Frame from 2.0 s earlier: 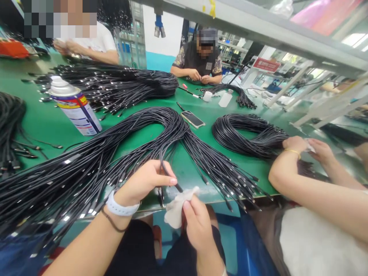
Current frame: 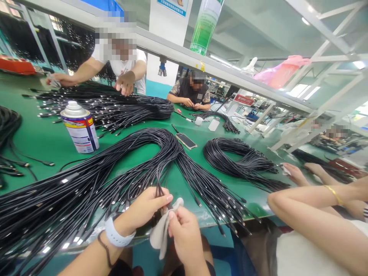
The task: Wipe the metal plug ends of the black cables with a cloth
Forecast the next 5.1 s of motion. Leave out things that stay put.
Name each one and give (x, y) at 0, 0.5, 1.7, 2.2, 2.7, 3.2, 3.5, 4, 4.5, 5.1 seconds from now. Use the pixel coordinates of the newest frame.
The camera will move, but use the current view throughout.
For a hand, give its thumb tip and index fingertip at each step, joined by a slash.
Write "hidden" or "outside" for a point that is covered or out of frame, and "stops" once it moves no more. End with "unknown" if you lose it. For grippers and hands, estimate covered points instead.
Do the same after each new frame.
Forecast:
white cloth: (163, 229) (169, 220) (116, 139) (74, 152) (94, 119) (202, 234) (171, 229) (185, 218) (178, 220) (176, 221)
purple and white can: (80, 128) (80, 128) (80, 128) (84, 122) (143, 90) stops
left hand: (174, 196)/(165, 207) (169, 189)/(162, 202) (170, 191)/(167, 199) unknown
right hand: (170, 209)/(172, 225) (176, 220)/(168, 235) (116, 139)/(122, 156) (68, 144)/(74, 143) (112, 109)/(103, 114) (219, 221)/(210, 212) (185, 217)/(174, 216) (196, 207)/(191, 205) (189, 217)/(174, 210) (188, 216)/(177, 217)

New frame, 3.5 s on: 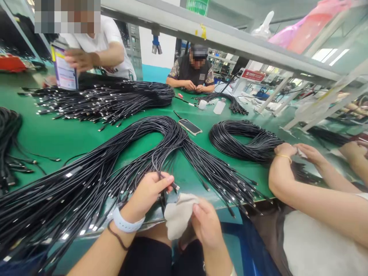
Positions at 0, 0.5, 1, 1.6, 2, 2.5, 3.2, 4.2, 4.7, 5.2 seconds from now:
white cloth: (179, 215) (193, 204) (186, 207) (184, 207) (182, 206) (182, 209) (182, 200) (193, 213) (190, 202) (150, 190)
small bunch of black cables: (164, 182) (165, 181) (168, 186) (168, 185) (169, 185) (169, 186) (168, 185) (160, 194) (161, 195) hidden
black cable with metal plug: hidden hidden hidden hidden hidden hidden hidden hidden (136, 187) (155, 177)
left hand: (174, 177)/(173, 187) (176, 181)/(176, 187) (181, 185)/(176, 199) (183, 187)/(181, 194) (182, 189)/(181, 194) (181, 188)/(181, 194) (180, 187)/(179, 194) (164, 187)/(152, 202) (145, 180)/(137, 193) unknown
right hand: (193, 204)/(181, 203) (205, 193)/(198, 191) (197, 204)/(181, 197) (196, 202)/(185, 204) (189, 192)/(182, 199) (190, 189)/(189, 201) (192, 191)/(186, 201) (205, 197)/(196, 199) (203, 184)/(193, 186) (157, 166)/(151, 178)

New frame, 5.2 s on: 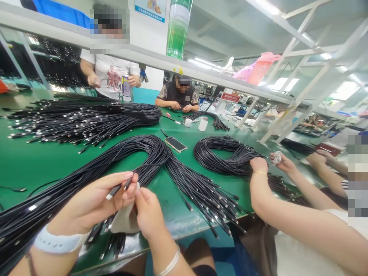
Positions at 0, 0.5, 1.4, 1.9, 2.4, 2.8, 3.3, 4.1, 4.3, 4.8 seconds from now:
white cloth: (126, 218) (175, 219) (162, 216) (162, 218) (163, 210) (159, 209) (162, 206) (163, 205) (161, 212) (159, 223)
black cable with metal plug: (132, 202) (152, 190) (165, 192) (166, 191) (162, 186) (159, 184) (160, 182) (162, 187) (162, 188) (162, 192)
right hand: (135, 190)/(129, 204) (183, 208)/(173, 204) (170, 204)/(162, 209) (172, 201)/(166, 207) (170, 194)/(168, 207) (166, 192)/(166, 205) (174, 188)/(167, 194) (172, 193)/(167, 202) (172, 190)/(168, 201) (172, 204)/(168, 223)

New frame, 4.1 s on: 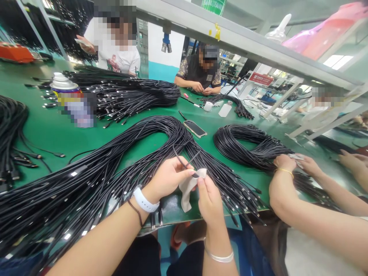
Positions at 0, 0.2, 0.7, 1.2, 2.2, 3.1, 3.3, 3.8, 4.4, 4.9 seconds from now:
white cloth: (189, 187) (187, 193) (186, 202) (187, 201) (190, 201) (184, 195) (182, 198) (186, 206) (204, 219) (210, 221)
black cable with metal plug: (190, 170) (190, 171) (191, 175) (191, 174) (192, 175) (189, 174) (190, 176) (157, 165) hidden hidden
left hand: (196, 171)/(191, 170) (194, 171)/(190, 170) (196, 170)/(192, 169) (196, 171)/(192, 168) (194, 171)/(197, 165) (194, 168)/(192, 169) (195, 172)/(193, 173) (158, 169)/(159, 169) (148, 182)/(138, 185) (141, 173)/(137, 178)
right hand: (199, 177)/(193, 184) (199, 174)/(193, 184) (200, 188)/(194, 204) (201, 188)/(193, 201) (203, 189)/(197, 202) (196, 185)/(187, 192) (194, 184)/(186, 191) (196, 195)/(197, 210) (219, 207)/(212, 222) (225, 212)/(215, 223)

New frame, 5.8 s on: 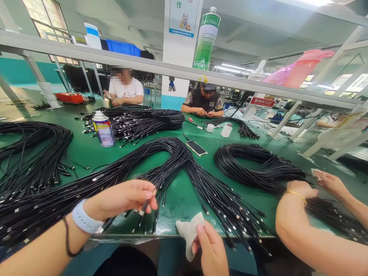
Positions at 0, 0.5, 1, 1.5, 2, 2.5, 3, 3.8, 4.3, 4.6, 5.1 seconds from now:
white cloth: (190, 233) (186, 231) (177, 226) (180, 228) (179, 230) (179, 230) (184, 230) (189, 228) (191, 229) (190, 228) (185, 194)
black cable with metal plug: (147, 203) (186, 202) (182, 204) (180, 205) (178, 205) (180, 207) (186, 208) (191, 201) (185, 202) (184, 201) (190, 188)
left hand: (156, 195)/(153, 200) (188, 191)/(187, 195) (184, 192)/(182, 196) (181, 192)/(179, 197) (180, 192)/(181, 196) (181, 193)/(181, 198) (186, 196)/(182, 199) (188, 193)/(186, 195) (183, 198)/(183, 193) (181, 200)/(181, 193) (188, 184)/(182, 182)
right hand: (199, 224)/(190, 239) (191, 234)/(180, 226) (184, 226)/(171, 223) (187, 224)/(176, 232) (184, 227)/(176, 238) (185, 226)/(177, 235) (191, 226)/(181, 232) (194, 223)/(191, 238) (194, 223)/(191, 239) (193, 224)/(191, 240) (189, 203)/(186, 202)

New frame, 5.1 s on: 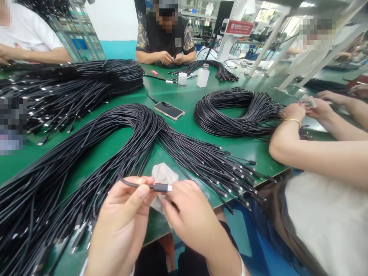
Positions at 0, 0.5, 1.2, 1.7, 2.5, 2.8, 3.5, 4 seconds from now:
white cloth: (164, 181) (164, 190) stops
black cable with metal plug: (160, 187) (158, 189) (151, 198) (151, 200) (148, 200) (148, 200) (151, 200) (151, 202)
black cable with metal plug: (191, 179) (191, 179) (163, 191) (161, 197) (157, 198) stops
left hand: (153, 183)/(142, 183) (145, 183)/(142, 183) (150, 182)/(152, 184) (152, 183)/(154, 186) (149, 182)/(152, 187) (150, 180)/(153, 186) (151, 181)/(155, 177) (152, 183)/(157, 178)
right hand: (169, 197)/(164, 196) (193, 180)/(194, 184) (158, 176)/(158, 189) (159, 180)/(154, 193) (155, 182)/(154, 195) (157, 182)/(154, 194) (159, 182)/(158, 196) (156, 184)/(156, 198)

